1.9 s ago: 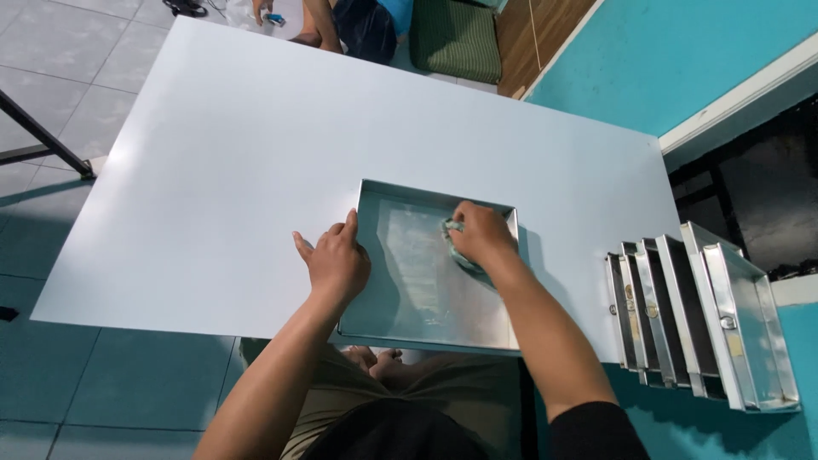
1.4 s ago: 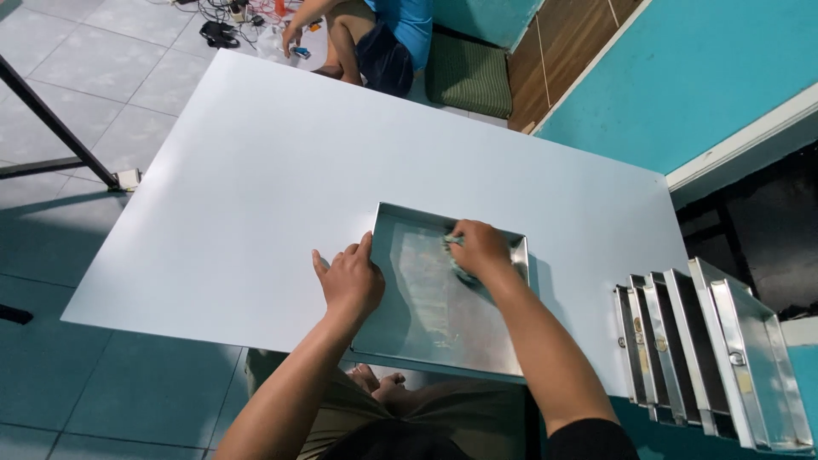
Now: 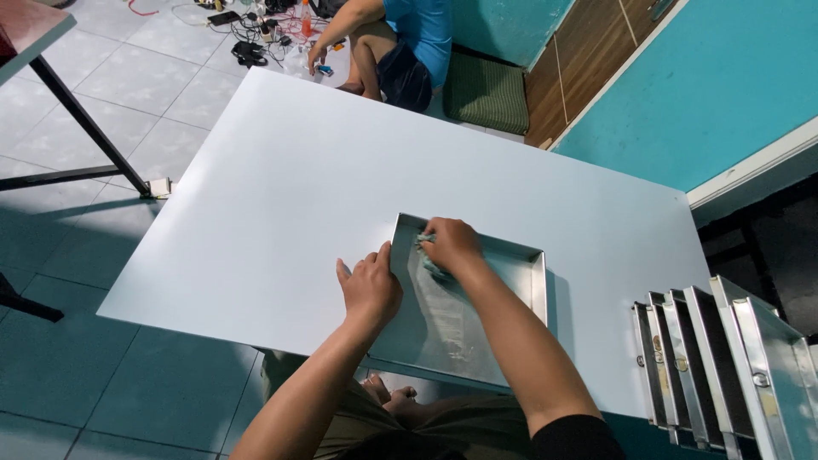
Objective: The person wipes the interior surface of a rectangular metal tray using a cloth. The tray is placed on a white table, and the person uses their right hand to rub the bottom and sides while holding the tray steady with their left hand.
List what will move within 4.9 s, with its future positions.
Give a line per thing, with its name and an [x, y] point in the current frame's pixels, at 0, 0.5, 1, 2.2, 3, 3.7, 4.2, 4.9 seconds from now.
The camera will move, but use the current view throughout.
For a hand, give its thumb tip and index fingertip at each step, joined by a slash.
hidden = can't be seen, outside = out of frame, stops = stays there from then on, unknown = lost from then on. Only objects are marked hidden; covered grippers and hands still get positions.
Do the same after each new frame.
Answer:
green cloth: [431, 256] [511, 282] [489, 342] [491, 294] [484, 274] [497, 292] [432, 246] [419, 302]
left hand: [386, 274]/[388, 247] [388, 275]/[393, 251] [387, 278]/[392, 251] [389, 282]/[391, 255] [386, 279]/[392, 252] [393, 276]/[393, 251] [407, 259]/[396, 250] [399, 258]/[394, 248]
right hand: [425, 244]/[427, 236] [505, 268]/[508, 264] [490, 340]/[491, 331] [479, 304]/[489, 291] [486, 278]/[482, 253] [516, 304]/[490, 284] [414, 265]/[409, 262] [404, 354]/[409, 358]

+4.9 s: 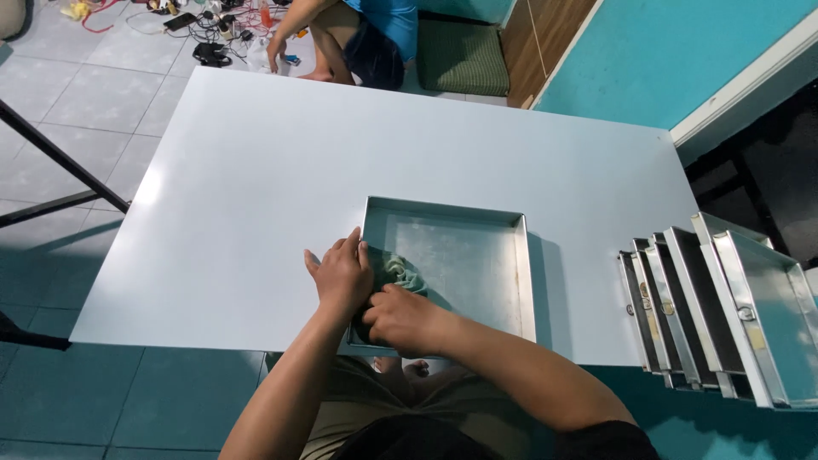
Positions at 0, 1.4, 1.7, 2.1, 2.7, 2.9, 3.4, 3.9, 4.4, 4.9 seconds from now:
green cloth: [391, 284] [479, 270] [511, 256] [491, 276] [481, 236] [474, 231] [484, 295] [424, 210] [421, 212] [497, 220]
left hand: [363, 242]/[360, 233] [361, 252]/[363, 241] [360, 253]/[361, 237] [390, 282]/[387, 255] [442, 354]/[428, 350] [452, 359]/[428, 347] [458, 356]/[428, 348] [441, 354]/[436, 353] [441, 348]/[430, 350] [451, 351]/[428, 355]
right hand: [382, 337]/[387, 340] [477, 275]/[480, 251] [507, 260]/[540, 255] [501, 302]/[517, 295] [479, 257]/[476, 235] [474, 247]/[476, 233] [476, 322]/[480, 304] [406, 215]/[384, 206] [407, 220]/[397, 191] [505, 222]/[504, 198]

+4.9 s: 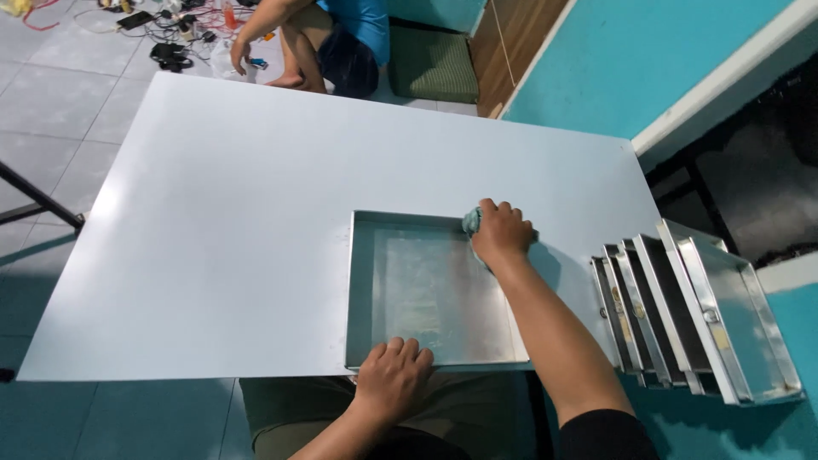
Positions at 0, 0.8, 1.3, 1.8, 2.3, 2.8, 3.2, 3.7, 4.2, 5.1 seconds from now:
green cloth: [477, 230] [490, 300] [484, 277] [490, 347] [476, 344] [445, 358] [388, 363] [384, 302] [379, 223] [496, 249]
rectangular metal tray: [435, 290] [434, 291] [432, 292] [437, 290] [437, 287] [446, 293] [452, 298] [453, 295] [452, 298] [435, 279]
left hand: [439, 367]/[415, 371] [438, 370]/[422, 365] [433, 379]/[420, 368] [429, 368]/[425, 361] [390, 367]/[381, 342] [360, 330]/[356, 350] [360, 331]/[359, 350] [375, 349]/[347, 296] [368, 359]/[361, 304] [403, 358]/[379, 322]
right hand: [485, 232]/[483, 209] [469, 295]/[484, 286] [471, 272]/[480, 262] [491, 387]/[465, 350] [477, 391]/[477, 318] [481, 371]/[449, 352] [397, 374]/[386, 351] [379, 314]/[390, 288] [376, 226]/[384, 218] [491, 257]/[516, 228]

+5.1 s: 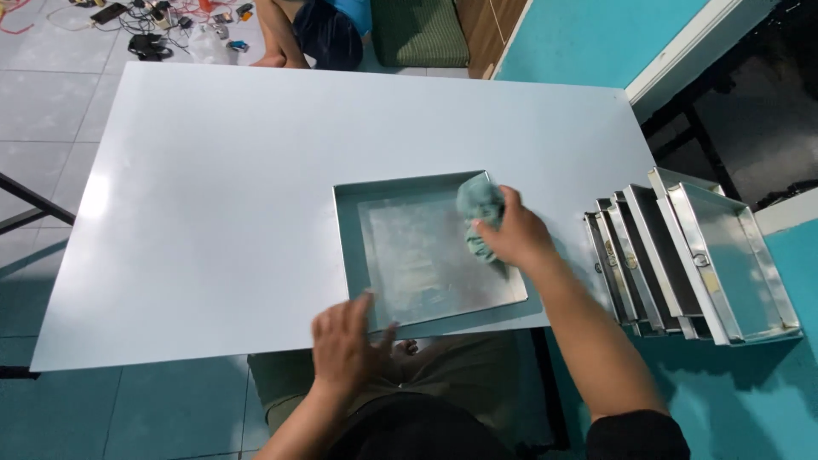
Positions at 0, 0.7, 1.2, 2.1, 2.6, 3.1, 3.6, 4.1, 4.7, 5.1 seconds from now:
green cloth: [481, 213] [461, 259] [457, 201] [464, 215] [460, 280] [450, 212] [449, 283] [443, 209] [457, 257] [451, 237]
left hand: [395, 327]/[368, 294] [427, 324]/[408, 323] [424, 324]/[407, 325] [404, 321]/[401, 326] [387, 319]/[391, 327] [393, 318]/[390, 324] [382, 313]/[384, 326] [381, 316]/[383, 327] [390, 319]/[383, 330] [380, 317]/[380, 328]
right hand: [476, 222]/[500, 191] [465, 290]/[457, 265] [464, 212]/[460, 201] [479, 221]/[457, 210] [472, 303]/[455, 285] [469, 216]/[447, 204] [471, 300]/[447, 292] [463, 211]/[437, 203] [474, 252]/[446, 254] [465, 237]/[441, 230]

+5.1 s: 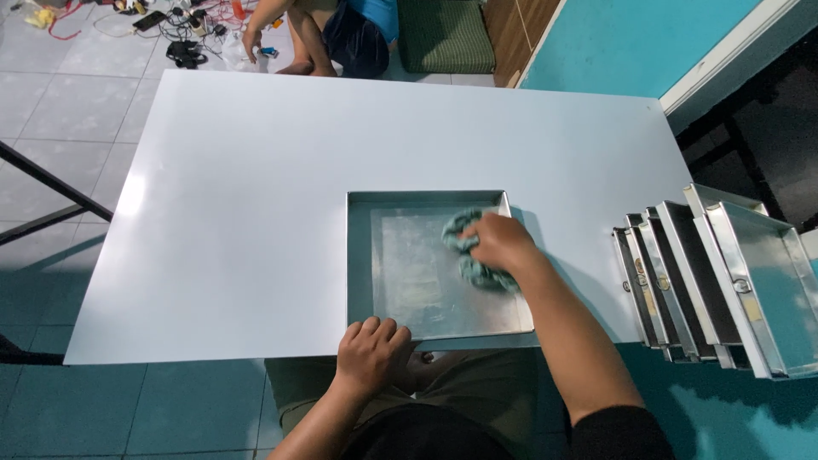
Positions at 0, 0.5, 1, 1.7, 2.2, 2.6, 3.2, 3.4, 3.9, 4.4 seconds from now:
green cloth: [470, 248] [473, 251] [465, 280] [460, 229] [462, 286] [453, 227] [461, 259] [456, 223] [468, 296] [463, 223]
right hand: [484, 249]/[460, 241] [479, 244]/[467, 235] [455, 293]/[464, 277] [475, 239]/[455, 207] [475, 305]/[457, 269] [473, 239]/[447, 219] [476, 266]/[455, 255] [473, 228]/[452, 211] [486, 318]/[464, 294] [475, 238]/[461, 217]

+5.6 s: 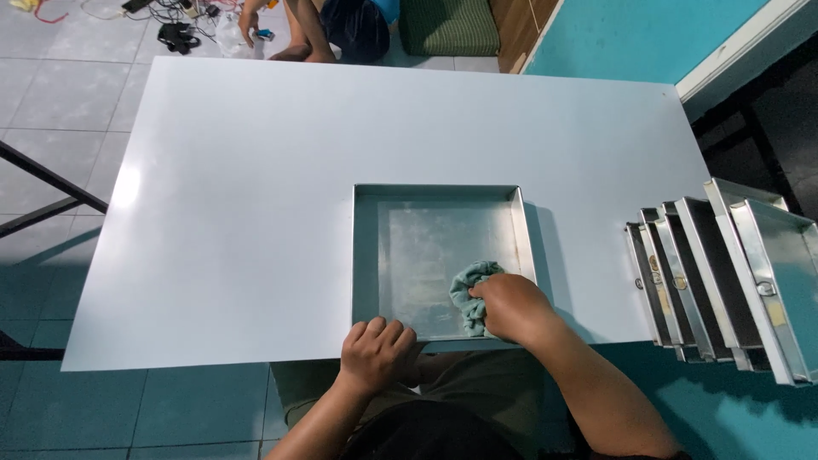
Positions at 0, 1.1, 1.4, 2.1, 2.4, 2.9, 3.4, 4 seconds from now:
green cloth: [470, 294] [467, 267] [469, 214] [472, 248] [469, 220] [474, 273] [477, 231] [479, 245]
right hand: [497, 309]/[468, 292] [486, 278]/[467, 272] [485, 222]/[477, 223] [486, 257]/[474, 247] [480, 230]/[472, 218] [498, 282]/[470, 267] [489, 239]/[472, 219] [501, 249]/[473, 234]

